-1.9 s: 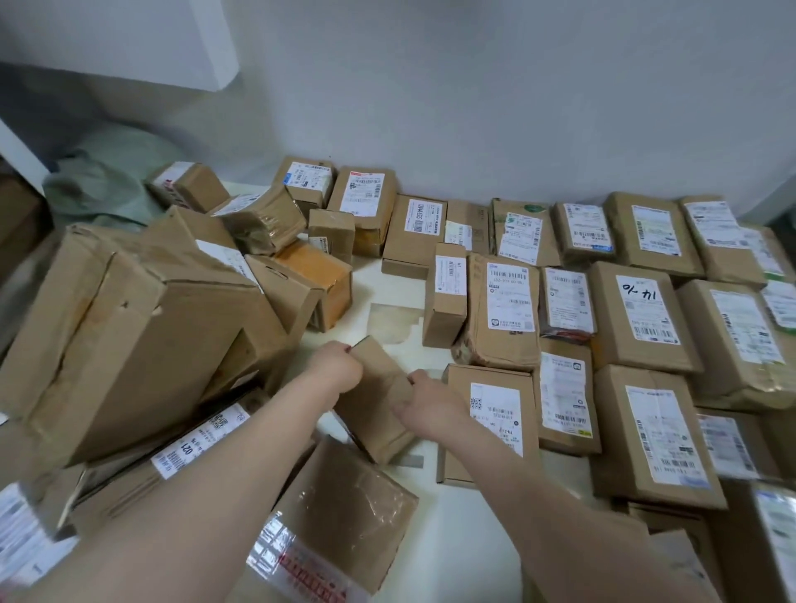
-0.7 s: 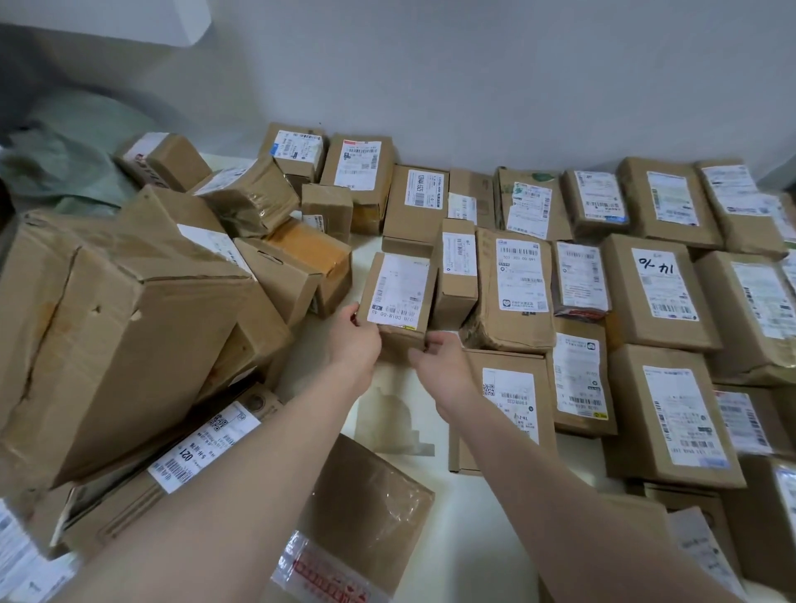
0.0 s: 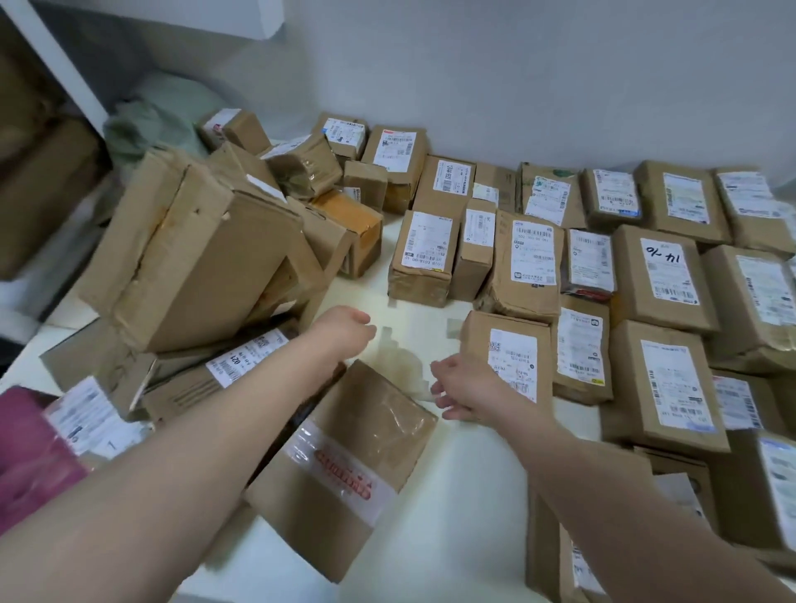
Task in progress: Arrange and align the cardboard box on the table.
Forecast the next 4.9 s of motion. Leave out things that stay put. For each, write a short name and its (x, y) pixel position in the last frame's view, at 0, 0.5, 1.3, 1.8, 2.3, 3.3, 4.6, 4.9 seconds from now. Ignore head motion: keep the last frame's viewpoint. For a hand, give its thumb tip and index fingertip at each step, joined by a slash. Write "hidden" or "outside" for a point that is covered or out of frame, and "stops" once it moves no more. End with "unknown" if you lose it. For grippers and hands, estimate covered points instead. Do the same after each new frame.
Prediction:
taped box marked 1817 in red: (342, 463) (386, 399) (404, 372) (420, 343) stops
flat box with black print: (226, 370) (226, 370) (226, 370) (313, 419) (329, 460) (484, 520) (502, 503) (502, 503)
box with blue-edged white label: hidden hidden (192, 444) (192, 444) (192, 444) (192, 444) (387, 519) (375, 523)
left hand: (372, 322)/(367, 315) (350, 284)/(362, 316) (370, 377)/(373, 384) (318, 383)/(308, 343) (307, 419)/(255, 373) (392, 539)/(369, 478) (345, 554)/(351, 508) (266, 468)/(253, 425)
right hand: (434, 364)/(432, 375) (470, 337)/(455, 360) (418, 464)/(436, 425) (433, 474)/(428, 470) (360, 507)/(353, 478) outside (409, 576)/(434, 549) (419, 588)/(426, 558)

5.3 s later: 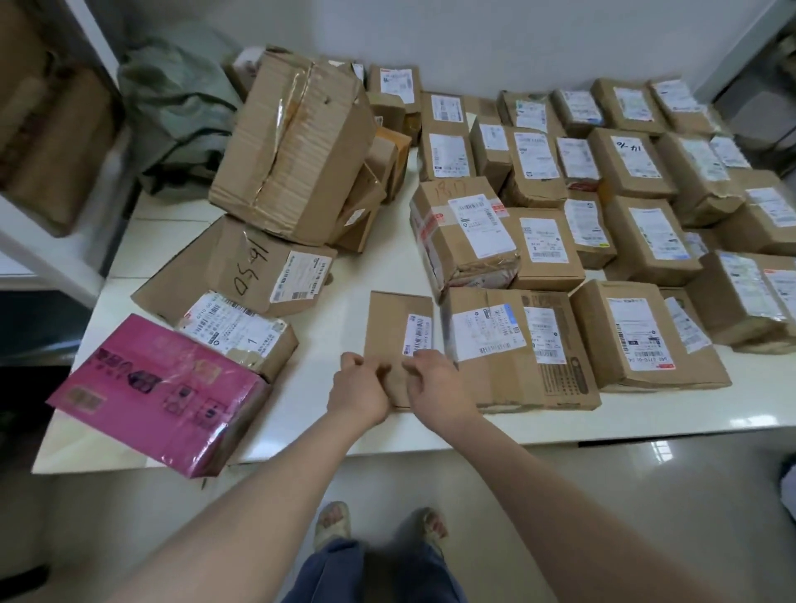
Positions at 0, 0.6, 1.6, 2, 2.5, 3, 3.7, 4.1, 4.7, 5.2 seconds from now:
thin flat box with small label: (400, 342) (418, 344) stops
large worn cardboard box: (296, 147) (295, 134) (145, 162) (108, 176) (79, 180) stops
box with red characters on its tape: hidden hidden (317, 180) (275, 123) (160, 133) stops
plain mailer box with barcode label: (379, 159) (379, 159) (379, 159) (379, 159) (379, 159) (346, 180) (314, 238) stops
orange-taped box: (396, 155) (396, 155) (396, 155) (396, 155) (396, 155) (396, 155) (361, 160) (363, 166) (382, 132) (382, 132)
small box wrapped in glossy tape: (334, 93) (334, 93) (334, 93) (334, 93) (334, 93) (334, 93) (334, 93) (334, 116) (342, 136) (329, 122)
tiny narrow cardboard box: (386, 111) (386, 111) (386, 111) (386, 111) (386, 111) (386, 111) (386, 111) (386, 111) (381, 113) (405, 106)
left hand: (387, 385)/(387, 362) (331, 154)/(254, 68) (193, 158)/(95, 91) (149, 75)/(101, 66) (267, 72)/(272, 49) (324, 84)/(325, 118) (335, 209)/(333, 207) (320, 129)/(302, 107) (333, 153)/(329, 108) (362, 144)/(355, 104)
right hand: (415, 376)/(404, 370) (413, 245)/(403, 237) (312, 153)/(364, 172) (260, 109)/(323, 125) (335, 128)/(341, 121) (407, 140)/(379, 165) (367, 167)/(393, 133) (370, 159)/(404, 161) (392, 124)/(393, 84) (403, 118)/(420, 113)

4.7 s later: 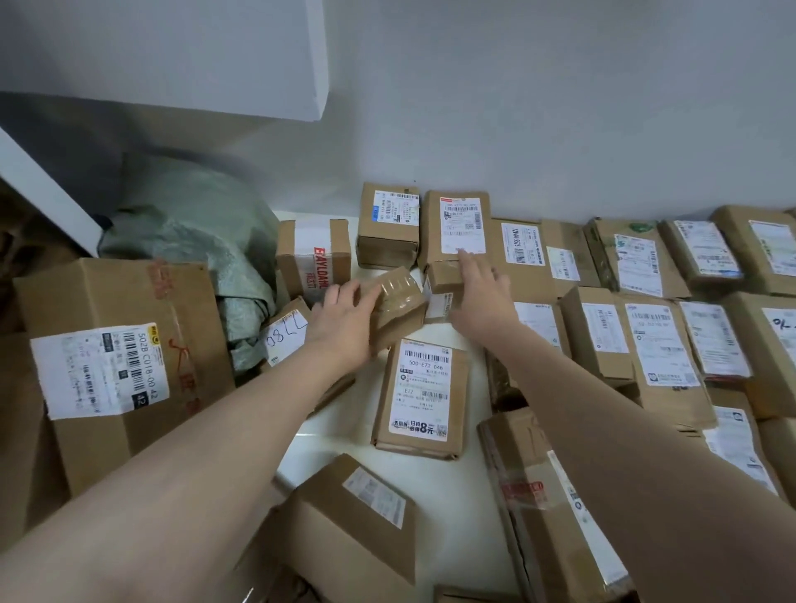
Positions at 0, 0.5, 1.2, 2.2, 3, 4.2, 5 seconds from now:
small box wrapped in glossy tape: (389, 307) (376, 311) (375, 297) (388, 314) stops
tiny narrow cardboard box: (445, 288) (487, 307) (514, 287) (459, 308) (451, 471) (446, 452) (446, 452)
small box marked 7750: (292, 342) (292, 342) (292, 342) (292, 342) (280, 370) (299, 386) (289, 359)
small box with red-lettered white tape: (313, 256) (313, 256) (313, 256) (313, 256) (313, 256) (323, 275) (320, 246)
left hand: (377, 344)/(376, 280) (421, 361)/(413, 296) (416, 312)/(394, 282) (365, 349)/(390, 308) (345, 367)/(330, 325) (293, 287)/(299, 266) (306, 376)/(280, 345)
right hand: (461, 306)/(464, 249) (482, 321)/(506, 311) (505, 317)/(536, 286) (458, 347)/(478, 328) (444, 488)/(470, 464) (347, 381)/(345, 362) (325, 409)/(331, 394)

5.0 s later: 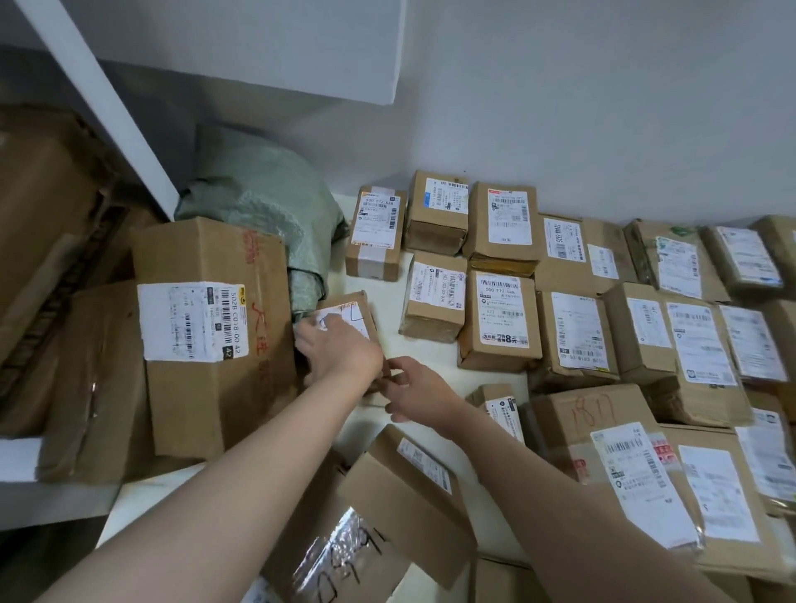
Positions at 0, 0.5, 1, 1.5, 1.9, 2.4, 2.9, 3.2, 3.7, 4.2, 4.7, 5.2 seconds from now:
plain mailer box with barcode label: (408, 500) (408, 500) (408, 500) (427, 431) (430, 429) (452, 417) stops
tiny narrow cardboard box: (498, 414) (498, 414) (498, 414) (498, 414) (505, 427) (517, 417) stops
small box marked 7750: (346, 329) (375, 308) stops
box marked 16-50: (338, 553) (338, 553) (338, 553) (338, 553) (338, 553) (338, 553) (405, 558) outside outside (450, 593) stops
plain mailer box with barcode label: hidden hidden hidden (248, 465) (248, 465) (248, 465) (248, 465) (248, 465) (248, 465) (248, 465) (261, 471) (341, 449)
left hand: (363, 346)/(337, 316) (364, 341)/(358, 305) (377, 383)/(345, 379) (420, 420)/(424, 403) (386, 442)/(382, 427) (402, 447)/(401, 426) (395, 451)/(379, 509) (404, 496)/(395, 535) (404, 582)/(399, 592) (283, 568)/(268, 504) (237, 577)/(240, 470) (274, 498)/(287, 506)
right hand: (379, 378)/(382, 366) (387, 362)/(390, 359) (449, 418)/(449, 436) (468, 432)/(481, 414) (493, 474)/(519, 447) (507, 467)/(515, 467) (486, 519)/(463, 564) (488, 557)/(481, 543) outside/(480, 579) outside/(450, 592) (320, 541)/(330, 509) (326, 494)/(334, 501)

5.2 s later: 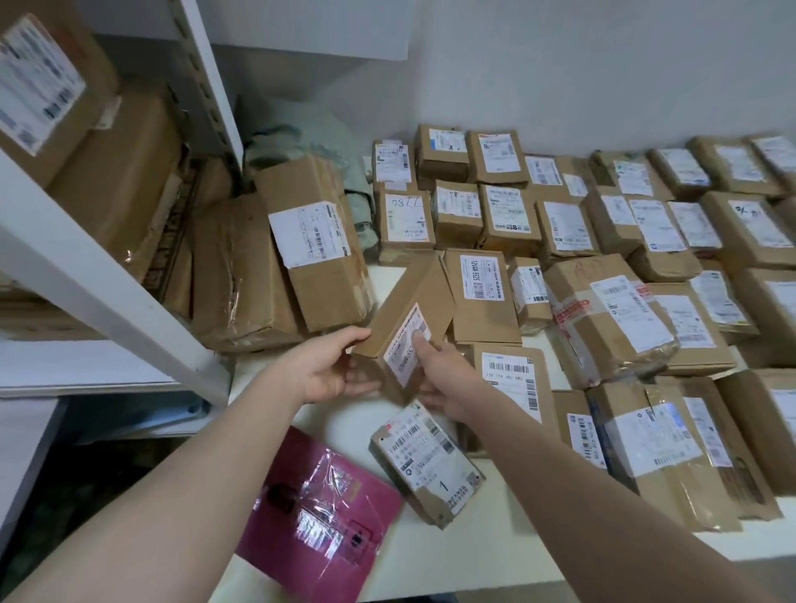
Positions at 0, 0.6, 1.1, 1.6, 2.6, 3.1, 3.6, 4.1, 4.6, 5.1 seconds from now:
box with red characters on its tape: (315, 242) (315, 242) (313, 232) (344, 283) (354, 322) stops
plain mailer box with barcode label: (404, 326) (417, 307) stops
small box with large label numbered 1: (428, 461) (428, 461) (428, 461) (428, 461) (428, 461) (434, 470) (452, 425) stops
pink cardboard box: (317, 516) (317, 516) (317, 516) (317, 516) (317, 516) (317, 516) (317, 516) (318, 519) (396, 555) (490, 561)
left hand: (375, 336)/(383, 345) (376, 323)/(345, 348) (372, 292)/(281, 284) (340, 339)/(304, 297) (341, 381)/(292, 373) (489, 535)/(435, 421) (427, 457)/(433, 391) (291, 443)/(235, 428) (211, 486)/(272, 500) (318, 518)/(368, 522)
right hand: (411, 333)/(412, 349) (423, 358)/(418, 350) (390, 320)/(389, 312) (387, 323)/(407, 329) (441, 395)/(434, 381) (532, 472)/(539, 438) (575, 466)/(581, 444) (402, 483)/(411, 462) (465, 484)/(463, 496) (556, 527)/(560, 507)

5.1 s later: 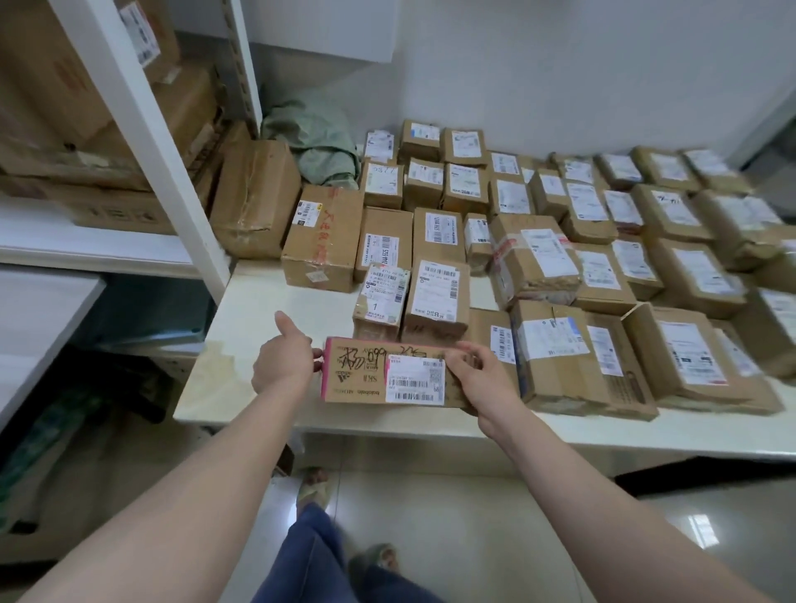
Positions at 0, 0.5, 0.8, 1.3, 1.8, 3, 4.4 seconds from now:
large worn cardboard box: (255, 196) (255, 196) (255, 196) (258, 190) (276, 139) (291, 238) (284, 304)
left hand: (273, 311)/(312, 343) (338, 284)/(293, 281) (296, 232)/(242, 209) (283, 218)/(228, 169) (295, 170)/(233, 104) (226, 200)/(259, 248) (236, 267)/(208, 259)
right hand: (444, 349)/(451, 342) (468, 313)/(478, 299) (391, 249)/(386, 237) (357, 235)/(352, 226) (351, 225)/(351, 218) (307, 252)/(322, 232) (314, 262)/(338, 254)

